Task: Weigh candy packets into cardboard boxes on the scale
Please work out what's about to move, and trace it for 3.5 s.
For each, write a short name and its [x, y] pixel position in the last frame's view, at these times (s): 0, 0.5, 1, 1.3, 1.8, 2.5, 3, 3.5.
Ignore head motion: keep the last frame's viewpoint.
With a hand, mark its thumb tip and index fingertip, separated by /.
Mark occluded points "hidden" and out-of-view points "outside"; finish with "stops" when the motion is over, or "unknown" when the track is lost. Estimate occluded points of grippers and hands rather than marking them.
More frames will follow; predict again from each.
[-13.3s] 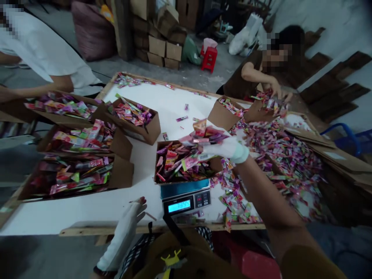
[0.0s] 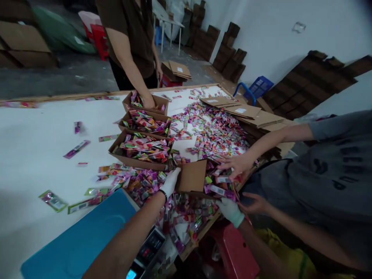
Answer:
cardboard box of candy: [205, 181] [139, 223] outside outside stops
handful of candy packets: hidden hidden hidden hidden [77, 250] [204, 194] [134, 264] hidden
right hand: [233, 205]/[226, 212] [166, 249]/[159, 246] outside outside/[66, 225] [69, 261]/[69, 257] [200, 188]/[199, 178] [113, 262]/[121, 254] [125, 212]/[131, 189]

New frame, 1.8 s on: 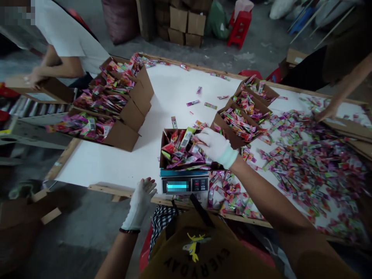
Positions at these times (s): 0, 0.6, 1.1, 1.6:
handful of candy packets: [199, 140] [281, 177] [258, 155] hidden
left hand: [144, 180]/[150, 179] [150, 172]/[156, 172] [149, 177]/[155, 176] [148, 170]/[153, 169]
right hand: [197, 142]/[194, 141] [285, 169]/[283, 164] [251, 145]/[249, 148] [233, 139]/[235, 132]

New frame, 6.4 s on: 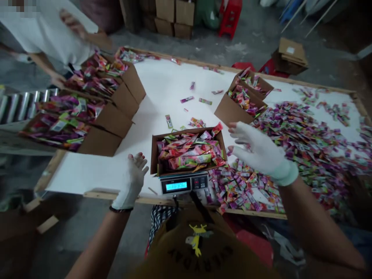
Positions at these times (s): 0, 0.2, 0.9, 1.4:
left hand: [131, 155]/[143, 156] [126, 170]/[138, 169] [133, 177]/[143, 175] [134, 175]/[143, 174]
right hand: [228, 148]/[225, 126] [213, 151]/[196, 137] [204, 144]/[199, 145] unknown

